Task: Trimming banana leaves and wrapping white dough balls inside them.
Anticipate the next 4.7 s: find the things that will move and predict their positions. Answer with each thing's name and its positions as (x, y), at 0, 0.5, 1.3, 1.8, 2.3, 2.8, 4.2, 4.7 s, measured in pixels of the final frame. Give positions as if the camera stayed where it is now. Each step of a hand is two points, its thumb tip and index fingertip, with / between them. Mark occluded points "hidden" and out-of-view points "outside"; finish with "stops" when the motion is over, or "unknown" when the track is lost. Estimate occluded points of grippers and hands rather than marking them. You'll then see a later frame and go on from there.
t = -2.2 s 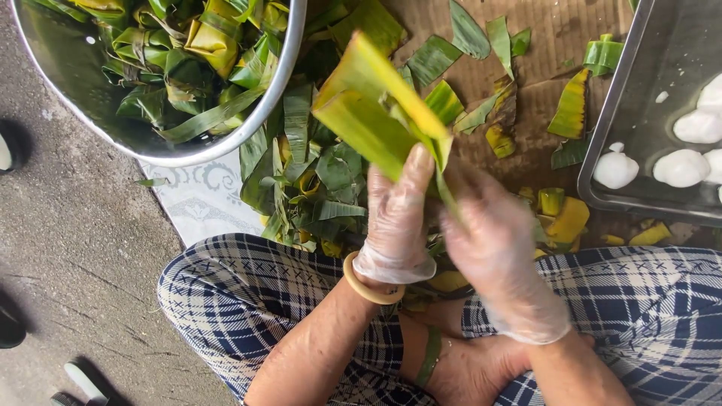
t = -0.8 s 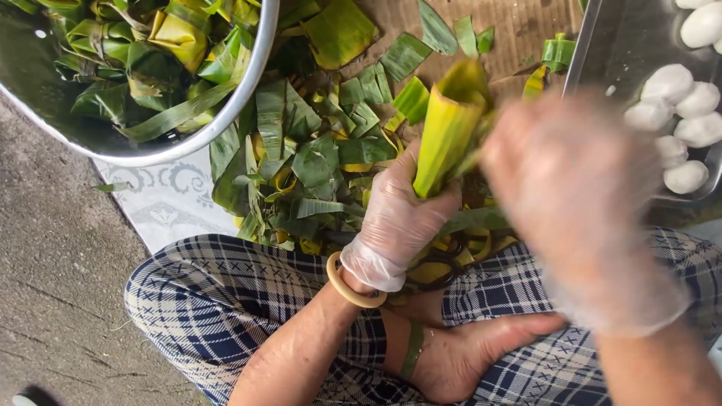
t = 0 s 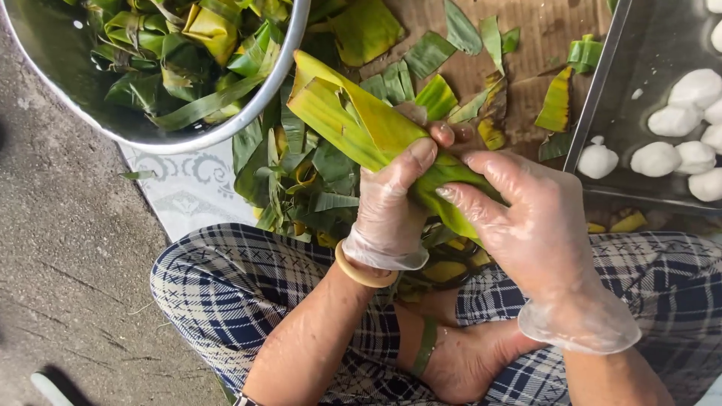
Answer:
banana leaf wrapper: (389, 141) (367, 134) (374, 134) (381, 133) (419, 182) (399, 349) (352, 367) outside
left hand: (429, 155)/(422, 116) (407, 141)/(399, 116) (396, 136)/(394, 107) (422, 146)/(421, 116) (476, 231)/(492, 200) (469, 316)/(456, 330) (406, 388)/(373, 361) (384, 405)/(381, 393)
right hand: (449, 201)/(463, 163) (446, 182)/(450, 183) (460, 177)/(460, 149) (462, 217)/(461, 190) (474, 259)/(469, 231) (487, 396)/(456, 288) (387, 375)/(390, 340) (444, 234)/(435, 220)

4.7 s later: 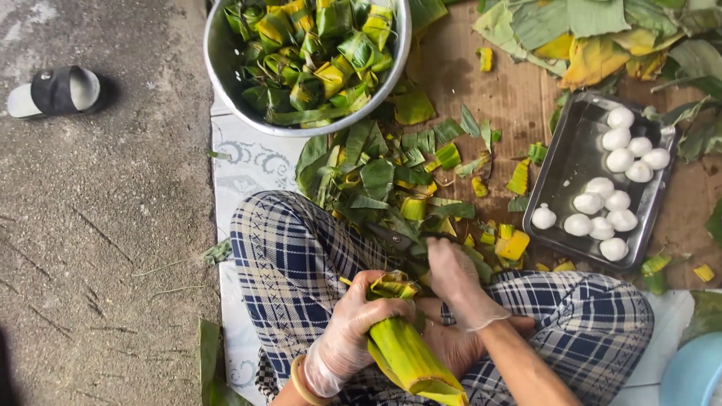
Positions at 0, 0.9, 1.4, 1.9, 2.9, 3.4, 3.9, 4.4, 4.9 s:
banana leaf wrapper: (404, 344) (408, 365) (396, 278) (425, 284) (445, 272) (436, 256) (455, 277) (457, 305) (469, 326)
black metal scissors: (400, 240) (473, 344) (447, 301) hidden hidden hidden hidden hidden hidden
left hand: (404, 341)/(412, 314) (399, 360)/(411, 337) (420, 326)/(430, 284) (450, 325)/(454, 291) (479, 293)/(477, 255) (463, 251)/(448, 230) (509, 320)/(508, 286) (504, 324)/(500, 303) (537, 367)/(529, 341)
right hand: (440, 264)/(435, 252) (494, 385)/(490, 349) (459, 328)/(465, 292) (423, 343)/(447, 291) (470, 341)/(479, 286) (477, 317)/(498, 295) (475, 340)/(476, 306) (525, 400)/(473, 312) (488, 354)/(487, 303)

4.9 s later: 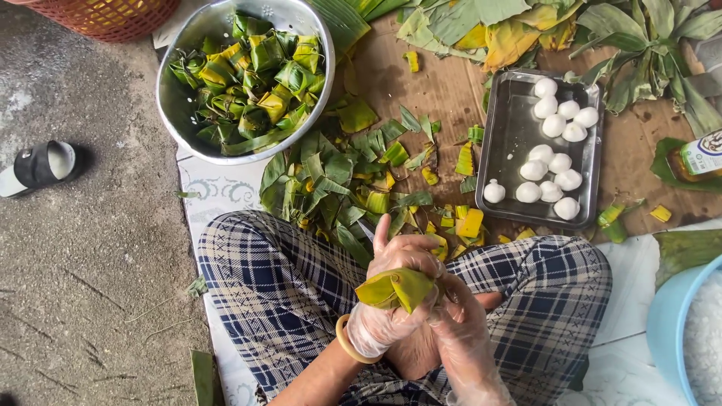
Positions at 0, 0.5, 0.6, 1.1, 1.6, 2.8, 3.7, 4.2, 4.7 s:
banana leaf wrapper: (398, 288) (429, 254) (425, 250) (449, 247) (484, 235) (419, 287) (419, 293) (412, 293) (410, 292)
left hand: (438, 298)/(435, 281) (413, 294)/(393, 223) (429, 306)/(409, 251) (443, 319)/(431, 273) (405, 281)/(383, 227) (413, 310)/(410, 280) (431, 313)/(418, 300) (427, 310)/(431, 294) (422, 302)/(435, 255)
right hand: (426, 312)/(427, 272) (444, 293)/(456, 262) (437, 289)/(457, 260) (456, 293)/(458, 265) (481, 280)/(492, 242) (443, 292)/(417, 268) (439, 292)/(424, 280) (437, 290)/(425, 273) (436, 281)/(427, 266)

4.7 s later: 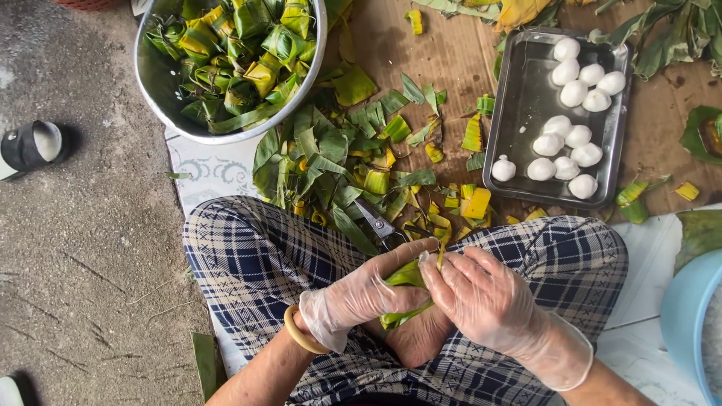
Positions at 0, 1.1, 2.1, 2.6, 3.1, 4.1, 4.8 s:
banana leaf wrapper: (406, 288) (392, 270) (332, 219) (330, 224) (373, 252) (414, 287) (435, 275)
black metal scissors: (382, 228) (382, 228) (437, 289) (439, 293) (441, 293) (387, 213) (387, 213)
left hand: (419, 301)/(435, 246) (393, 254)/(397, 246) (296, 203)/(306, 200) (290, 212)/(300, 211) (345, 228)/(350, 231) (402, 314)/(410, 262) (359, 175)/(366, 164)
right hand: (436, 275)/(426, 260) (393, 300)/(399, 253) (462, 289)/(457, 303) (431, 354)/(432, 298) (437, 350)/(446, 302) (426, 308)/(427, 272) (452, 289)/(446, 253)

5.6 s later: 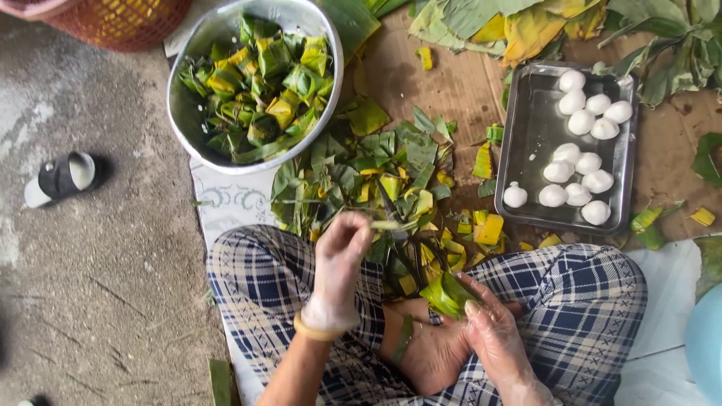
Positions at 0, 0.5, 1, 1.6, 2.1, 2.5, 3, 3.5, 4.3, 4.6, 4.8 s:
banana leaf wrapper: (448, 297) (454, 294) (461, 294) (445, 276) (444, 271) (426, 284) (423, 294) (421, 291) (423, 306) (428, 291) (425, 293)
long green leaf strip: hidden hidden (405, 277) (473, 252) (485, 262) (468, 280) (453, 297) (439, 284) (461, 295) (453, 300) (460, 291)
right hand: (466, 308)/(457, 274) (469, 306)/(460, 275) (475, 307)/(468, 273) (469, 290)/(451, 258) (463, 288)/(456, 260) (438, 305)/(438, 281) (441, 301)/(441, 281) (422, 319)/(426, 286) (445, 307)/(444, 293) (450, 298)/(454, 290) (457, 305)/(456, 286)

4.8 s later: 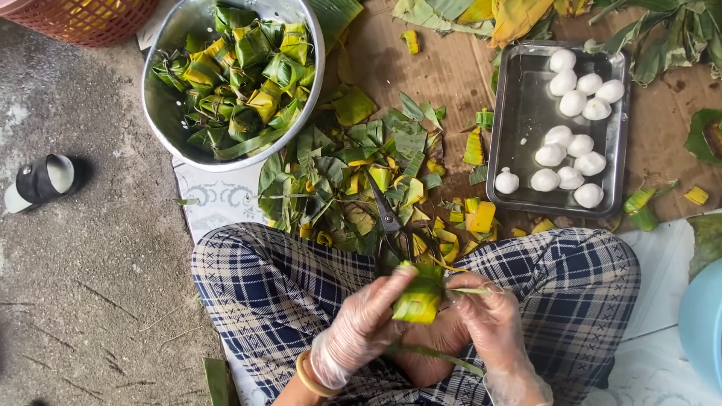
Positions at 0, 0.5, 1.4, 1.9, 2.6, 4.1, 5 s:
banana leaf wrapper: (419, 293) (413, 284) (405, 285) (404, 287) (392, 280) (268, 142) (274, 108)
long green leaf strip: (453, 290) (425, 295) (409, 288) (398, 293) (391, 289) hidden hidden
left hand: (406, 320)/(407, 269) (405, 278)/(420, 258) (393, 277)/(405, 260) (380, 277)/(394, 267) (370, 266)/(385, 258) (259, 128)/(256, 127) (361, 76)/(346, 54)
right hand: (452, 303)/(450, 283) (429, 306)/(426, 292) (418, 297)/(418, 289) (409, 304)/(406, 302) (401, 296)/(396, 286) (478, 346)/(445, 306) unknown

